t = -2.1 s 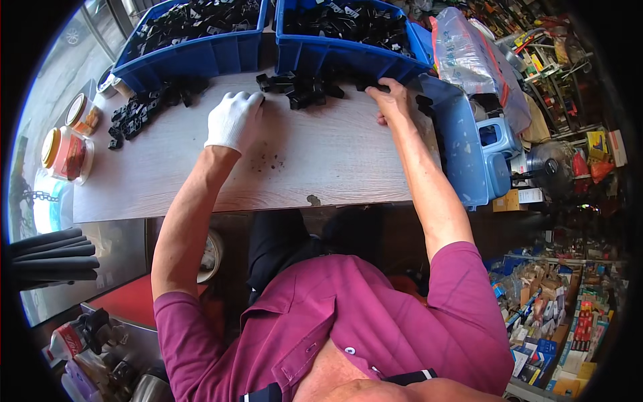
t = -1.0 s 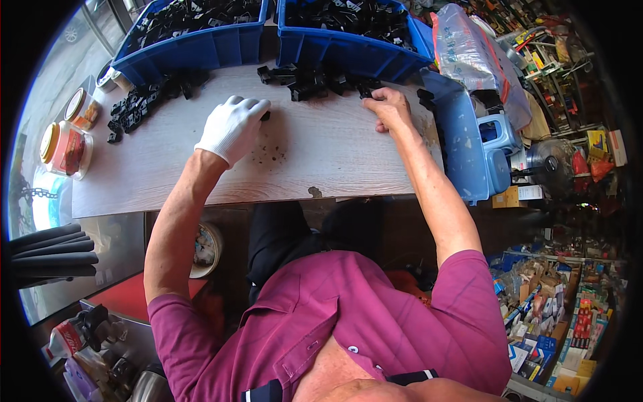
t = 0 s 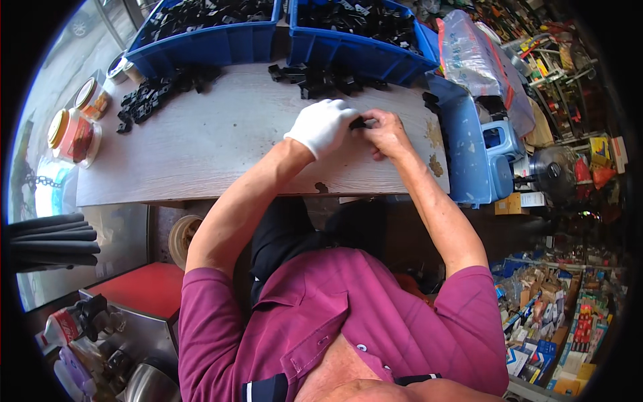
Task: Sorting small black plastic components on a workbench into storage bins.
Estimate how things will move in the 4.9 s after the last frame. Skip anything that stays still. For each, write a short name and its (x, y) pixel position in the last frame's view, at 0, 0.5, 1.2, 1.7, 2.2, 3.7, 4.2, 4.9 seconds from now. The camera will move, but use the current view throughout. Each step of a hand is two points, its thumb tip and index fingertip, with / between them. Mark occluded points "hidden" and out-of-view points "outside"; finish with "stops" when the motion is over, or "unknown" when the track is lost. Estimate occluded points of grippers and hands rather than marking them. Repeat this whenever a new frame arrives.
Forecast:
black plastic clip housing: (366, 124) (371, 124) (361, 123) (431, 101) hidden hidden hidden hidden
small black plastic insert: hidden hidden hidden hidden hidden (272, 106) (325, 120) (344, 134)
black plastic clip housing: hidden hidden hidden (379, 85) (389, 86) (352, 122) (337, 130) (348, 133)
left hand: (345, 125)/(355, 117) (351, 128)/(364, 120) (322, 131)/(338, 112) (220, 110)/(232, 94) (242, 125)/(264, 100) (264, 107)/(259, 103) (312, 124)/(320, 114) (332, 137)/(343, 127)
right hand: (353, 131)/(358, 120) (367, 132)/(360, 119) (366, 134)/(365, 124) (422, 105)/(428, 104) (379, 90)/(389, 80) (357, 133)/(363, 128) (344, 140)/(349, 133) (350, 139)/(350, 130)

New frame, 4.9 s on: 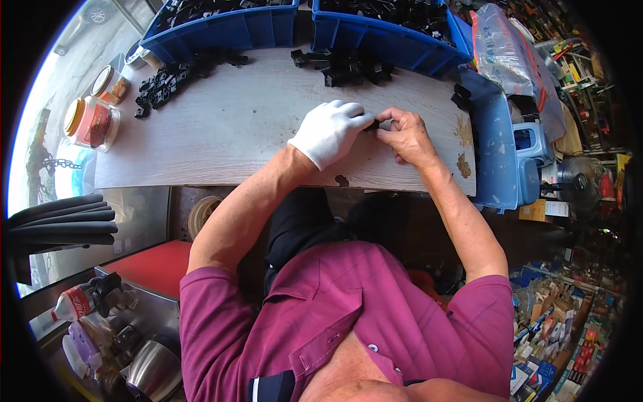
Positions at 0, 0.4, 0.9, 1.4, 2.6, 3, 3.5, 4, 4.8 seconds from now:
black plastic clip housing: (374, 125) (366, 125) (453, 99) hidden hidden hidden hidden hidden hidden
small black plastic insert: (238, 60) (238, 60) (240, 63) (287, 88) (363, 116) hidden hidden hidden hidden
black plastic clip housing: hidden hidden hidden (394, 76) (373, 115) (377, 119) (407, 97) hidden hidden
small black plastic insert: hidden hidden hidden hidden hidden hidden hidden (270, 75) (339, 99)
left hand: (357, 128)/(369, 118) (340, 112)/(346, 99) (256, 70)/(250, 66) (274, 95)/(280, 87) (349, 117)/(363, 107) (356, 128)/(367, 117) (232, 66)/(232, 53) (270, 85)/(280, 71) (334, 106)/(337, 91)
right hand: (376, 131)/(376, 122) (372, 135)/(374, 126) (443, 100)/(451, 100) (385, 83)/(390, 69) (369, 123)/(367, 112) (370, 126)/(369, 115) (403, 103)/(410, 99) (394, 74)/(401, 64) (383, 99)/(390, 113)

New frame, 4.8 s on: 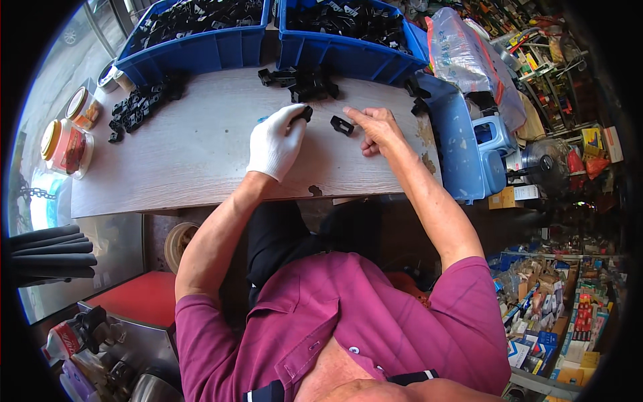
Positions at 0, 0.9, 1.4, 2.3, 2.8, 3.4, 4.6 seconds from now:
small black plastic insert: (305, 114) (346, 128) hidden hidden hidden hidden hidden
small black plastic insert: hidden hidden hidden (205, 115) (215, 121) (256, 136) (339, 131)
black plastic clip housing: hidden hidden hidden hidden (334, 90) (339, 106) (345, 129)
left hand: (301, 121)/(303, 106) (334, 132)/(341, 124) (300, 132)/(308, 115) (208, 123)/(215, 111) (211, 130)/(213, 118) (250, 145)/(251, 127) (328, 134)/(337, 125)
right hand: (346, 111)/(353, 123) (344, 134)/(340, 122) (340, 137)/(341, 128) (383, 106)/(388, 106) (344, 97)/(354, 91) (343, 106)/(350, 108) (340, 138)/(337, 129)

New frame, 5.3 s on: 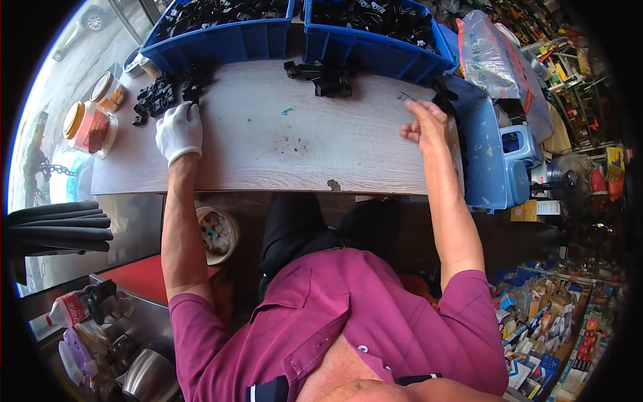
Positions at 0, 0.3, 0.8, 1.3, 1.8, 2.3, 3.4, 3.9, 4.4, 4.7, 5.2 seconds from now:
small black plastic insert: (194, 103) (228, 105) (244, 101) (260, 105) (274, 111) (281, 101) (314, 123) hidden hidden hidden hidden
black plastic clip housing: hidden hidden (346, 89) (355, 100) (354, 92) (340, 103) (323, 121) (324, 116) (418, 89) hidden hidden
small black plastic insert: hidden hidden hidden hidden hidden hidden hidden hidden (240, 112) (269, 115) (283, 121)
black plastic clip housing: hidden hidden hidden hidden hidden hidden (352, 85) (352, 85) (352, 85) (352, 86) (345, 109)
left hand: (193, 106)/(187, 107) (224, 110)/(221, 101) (239, 108)/(242, 99) (258, 112)/(256, 97) (270, 119)/(271, 104) (283, 110)/(281, 95) (303, 134)/(315, 117) (203, 93)/(197, 87) (238, 123)/(246, 116) (259, 122)/(261, 116) (275, 129)/(278, 113)
right hand: (404, 101)/(409, 102) (385, 91)/(390, 93) (337, 79)/(349, 86) (351, 98)/(357, 100) (353, 99)/(365, 91) (335, 102)/(342, 100) (317, 131)/(314, 118) (323, 123)/(332, 116) (407, 92)/(411, 94) (358, 85)/(365, 86) (353, 113)/(360, 108)

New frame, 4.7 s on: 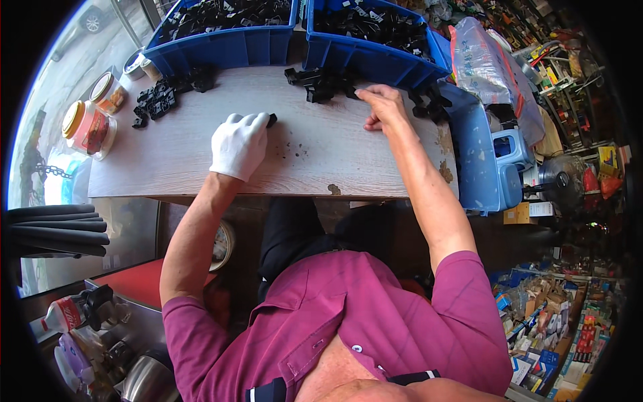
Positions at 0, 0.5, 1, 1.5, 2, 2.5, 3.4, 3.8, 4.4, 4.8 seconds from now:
small black plastic insert: (271, 120) (285, 126) (340, 119) (335, 121) (339, 126) hidden hidden hidden hidden hidden
black plastic clip housing: (353, 93) (346, 115) (346, 118) (337, 119) (341, 124) (348, 119) hidden hidden hidden hidden
left hand: (261, 127)/(263, 120) (277, 133)/(280, 118) (331, 119)/(338, 110) (324, 121)/(334, 113) (325, 127)/(338, 118) (293, 97)/(297, 77) (295, 106)/(300, 88) (217, 87)/(209, 84) (211, 91)/(205, 88) (215, 108)/(218, 102)
right hand: (357, 92)/(363, 93) (353, 119)/(359, 115) (346, 127)/(345, 114) (344, 128)/(342, 118) (346, 131)/(343, 121) (345, 129)/(351, 120) (381, 116)/(384, 114) (322, 126)/(328, 109) (309, 124)/(314, 110) (311, 129)/(317, 122)

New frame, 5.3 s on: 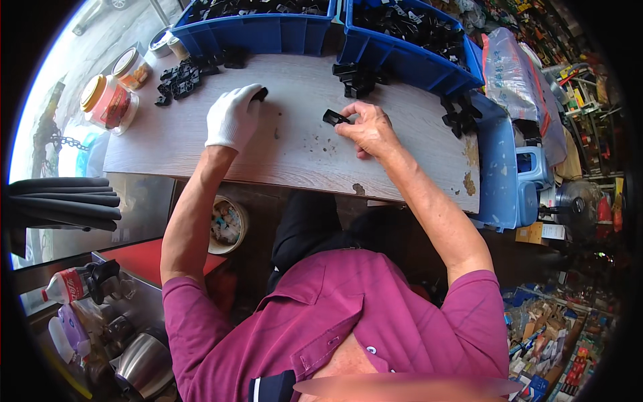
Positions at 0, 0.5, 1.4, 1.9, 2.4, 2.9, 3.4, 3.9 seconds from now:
black plastic clip housing: (336, 119) (354, 121) (341, 121) (376, 112) hidden hidden hidden hidden
small black plastic insert: (259, 94) (348, 123) hidden hidden hidden hidden hidden hidden
small black plastic insert: hidden hidden hidden hidden (300, 111) (309, 119) (314, 114) (317, 112)
black plastic clip housing: hidden hidden hidden hidden hidden (368, 94) (363, 104) (363, 125)
left hand: (256, 100)/(261, 89) (333, 126)/(346, 117) (229, 59)/(232, 49) (245, 82)/(255, 65) (293, 114)/(299, 102) (300, 123)/(299, 118) (307, 121)/(312, 109) (309, 115)/(306, 111)
right hand: (339, 130)/(343, 119) (340, 130)/(342, 117) (341, 130)/(346, 119) (374, 118)/(381, 114) (410, 108)/(419, 98) (358, 104)/(364, 85) (364, 115)/(369, 111) (362, 135)/(367, 121)

